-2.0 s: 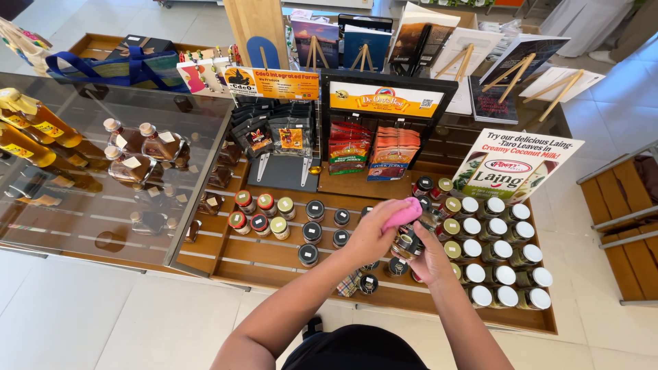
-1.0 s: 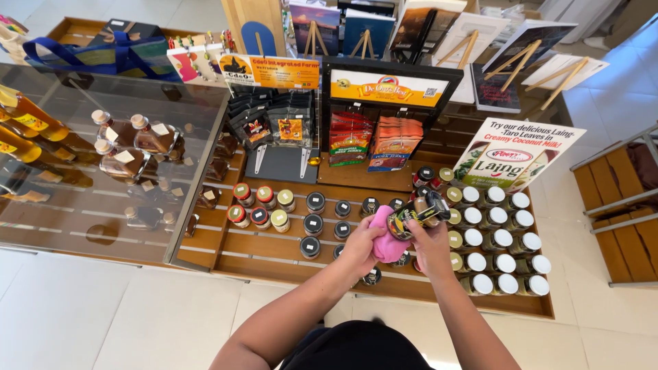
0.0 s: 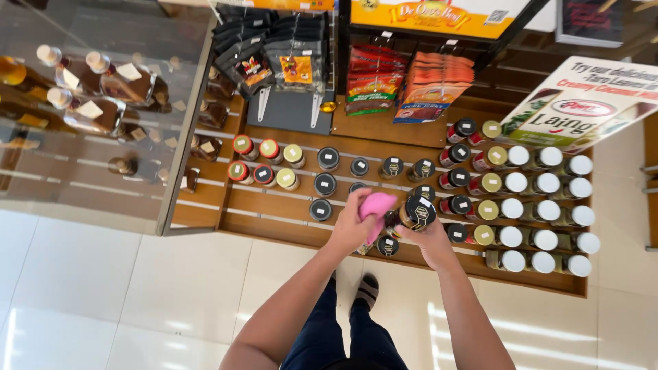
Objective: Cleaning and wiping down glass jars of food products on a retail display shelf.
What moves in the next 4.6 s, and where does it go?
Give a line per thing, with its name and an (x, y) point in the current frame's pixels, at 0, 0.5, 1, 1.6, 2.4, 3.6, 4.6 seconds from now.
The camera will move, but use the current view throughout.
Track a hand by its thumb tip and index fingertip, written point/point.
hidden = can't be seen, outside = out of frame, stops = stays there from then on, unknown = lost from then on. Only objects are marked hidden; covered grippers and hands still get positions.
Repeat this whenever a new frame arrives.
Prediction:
pink cloth: (376, 209) (348, 239) (330, 230) stops
plaid cloth: (365, 247) (365, 247) (364, 236) (394, 192) (397, 188) hidden (374, 192)
glass jar with black and gold lid: (415, 214) (408, 220) (414, 224) (433, 205) (424, 191) (396, 188) (394, 195)
left hand: (373, 215)/(372, 188) (339, 240)/(343, 231) (363, 247)/(354, 242) (383, 200)/(382, 191) (384, 198)/(387, 188) (380, 199)/(387, 185) (373, 202)/(369, 180)
right hand: (397, 230)/(402, 213) (398, 231)/(406, 211) (404, 233)/(410, 217) (423, 213)/(432, 199) (418, 198)/(429, 183) (387, 201)/(398, 184) (384, 208)/(405, 184)

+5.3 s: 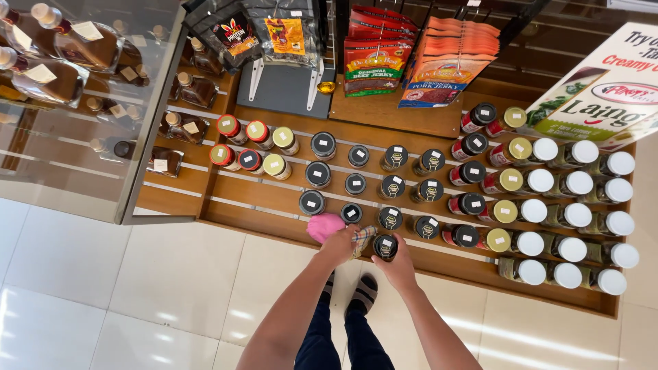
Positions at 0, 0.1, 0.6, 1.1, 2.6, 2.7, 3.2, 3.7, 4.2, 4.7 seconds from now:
pink cloth: (325, 226) (325, 226) (330, 224) (327, 229) (410, 250) (412, 259) outside outside outside outside
glass jar with black and gold lid: (390, 218) (390, 218) (390, 218) (394, 218) (454, 294) (463, 302) (487, 312) (489, 321) (532, 351) (544, 340)
left hand: (355, 244)/(357, 228) (354, 238)/(352, 227) (333, 236)/(321, 218) (324, 237)/(317, 229) (403, 240)/(411, 206) (406, 245)/(408, 201) (474, 341)/(566, 335) (508, 364)/(600, 363) outside (494, 354)/(540, 347)
right hand: (373, 258)/(397, 233) (373, 256)/(396, 233) (381, 230)/(406, 216) (381, 226)/(399, 209) (406, 281)/(459, 246) (413, 287)/(466, 253) (443, 302)/(484, 256) (462, 314)/(478, 267) (570, 312)/(521, 269) (562, 323)/(525, 265)

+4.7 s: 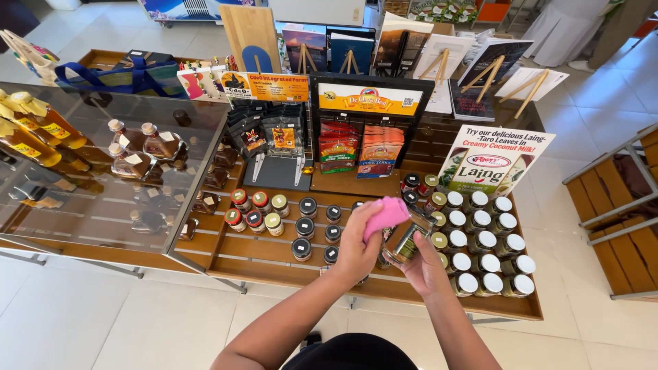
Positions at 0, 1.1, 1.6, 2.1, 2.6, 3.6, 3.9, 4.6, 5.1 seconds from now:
pink cloth: (387, 216) (374, 236) (372, 229) (378, 219) (363, 209) (369, 202) (369, 213) (333, 244) (315, 263)
glass jar with black and gold lid: (409, 237) (413, 226) (404, 227) (395, 244) (388, 239) (383, 249) (388, 238) (378, 235) (370, 240)
left hand: (380, 230)/(384, 206) (371, 233)/(370, 216) (369, 228)/(368, 215) (371, 237)/(382, 215) (361, 226)/(364, 202) (365, 217)/(375, 201) (369, 229)/(370, 213) (331, 250)/(329, 240) (308, 275)/(316, 264)
right hand: (419, 233)/(406, 219) (412, 227)/(416, 213) (389, 230)/(406, 216) (411, 230)/(400, 220) (400, 227)/(382, 224) (372, 259)/(379, 243) (378, 246)/(384, 234) (370, 242)/(373, 227) (359, 245)/(367, 236)

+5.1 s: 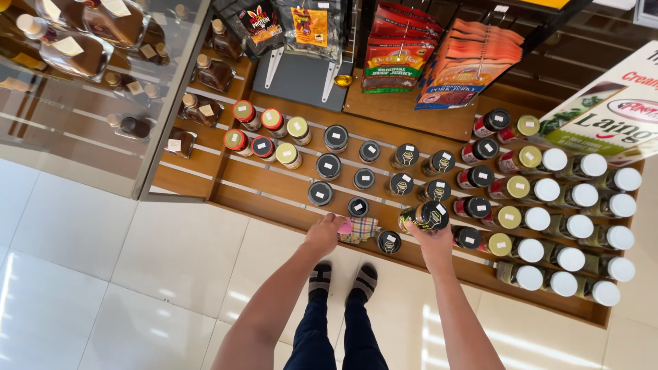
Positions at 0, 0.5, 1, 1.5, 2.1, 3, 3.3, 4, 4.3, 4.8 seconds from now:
pink cloth: (343, 226) (366, 218) (352, 228) (332, 221) stops
plaid cloth: (360, 229) (360, 229) (360, 229) (367, 230) (379, 231) (407, 211) (389, 215) (380, 202) (384, 203) (389, 207)
glass jar with black and gold lid: (425, 218) (428, 224) (441, 235) (437, 236) (442, 242) (459, 236) (441, 224) (408, 214) stops
left hand: (333, 233)/(344, 220) (357, 229)/(364, 213) (340, 231)/(342, 220) (369, 253)/(374, 235) (366, 241)/(375, 231) (402, 220)/(406, 213) (384, 214)/(387, 210) (375, 215)/(381, 206) (377, 215)/(383, 206) (381, 218)/(387, 210)
right hand: (408, 224)/(421, 210) (413, 226)/(427, 216) (426, 241)/(443, 227) (422, 239)/(439, 228) (427, 243)/(446, 231) (445, 241)/(466, 227) (428, 230)/(439, 219) (395, 223)/(409, 206) stops

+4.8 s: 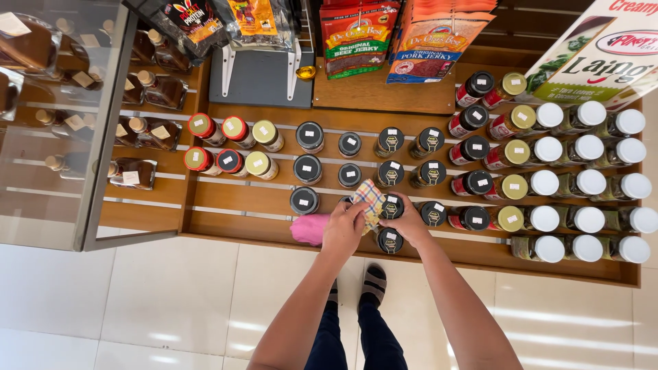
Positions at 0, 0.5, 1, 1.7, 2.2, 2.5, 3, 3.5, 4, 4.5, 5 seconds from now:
pink cloth: (309, 228) (309, 228) (309, 228) (318, 220) (328, 222) (334, 250) (394, 268) (462, 333) (525, 278) (491, 257) (481, 265)
plaid cloth: (369, 201) (351, 219) (357, 229) (359, 235) stops
glass jar with black and gold lid: (389, 241) (389, 241) (389, 241) (392, 237) (409, 253) (416, 265) (418, 291) (431, 303) (484, 283) (545, 267) (626, 307)
left hand: (362, 214)/(366, 205) (344, 233)/(349, 223) (343, 246)/(354, 234) (322, 235)/(321, 220) (318, 233)/(314, 219) (323, 258)/(325, 244) (368, 292)/(396, 231) (458, 354)/(453, 301) (539, 301)/(521, 256) (504, 273)/(486, 233) (475, 254)/(504, 239)
right hand: (379, 222)/(387, 194) (385, 221)/(390, 189) (398, 223)/(413, 210) (375, 243)/(394, 223) (401, 254)/(417, 244) (416, 267)/(421, 251) (403, 305)/(413, 271) (409, 324)/(420, 283) (464, 312)/(483, 267) (551, 281)/(533, 236) (601, 329)/(622, 277)

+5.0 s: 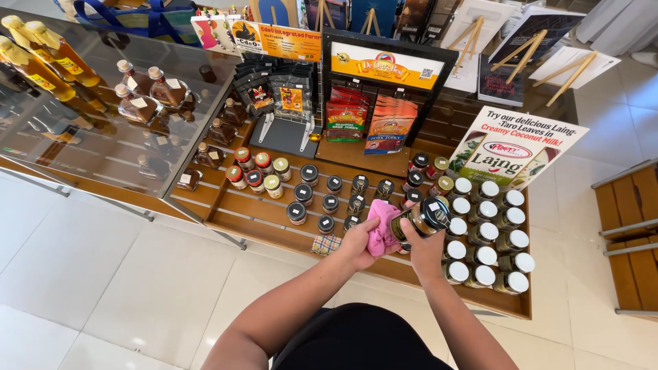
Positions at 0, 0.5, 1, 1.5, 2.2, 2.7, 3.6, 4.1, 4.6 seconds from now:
pink cloth: (381, 226) (355, 212) (365, 203) (370, 191) (387, 203) (374, 250) (352, 246) (347, 249) (340, 248)
glass jar with black and gold lid: (419, 220) (386, 210) (391, 220) (390, 228) (394, 238) (396, 231) (375, 247) (366, 251) (365, 253)
left hand: (377, 217)/(394, 214) (350, 198)/(367, 194) (365, 208)/(366, 199) (370, 194)/(370, 182) (384, 198)/(390, 199) (373, 245)/(375, 237) (349, 250)/(349, 237) (342, 253)/(344, 240) (334, 253)/(338, 240)
right hand: (404, 221)/(417, 205) (372, 219)/(389, 201) (407, 205)/(392, 202) (405, 214)/(385, 213) (398, 230)/(389, 224) (390, 227)/(396, 217) (367, 249)/(374, 240) (354, 256)/(366, 242) (355, 257)/(368, 242)

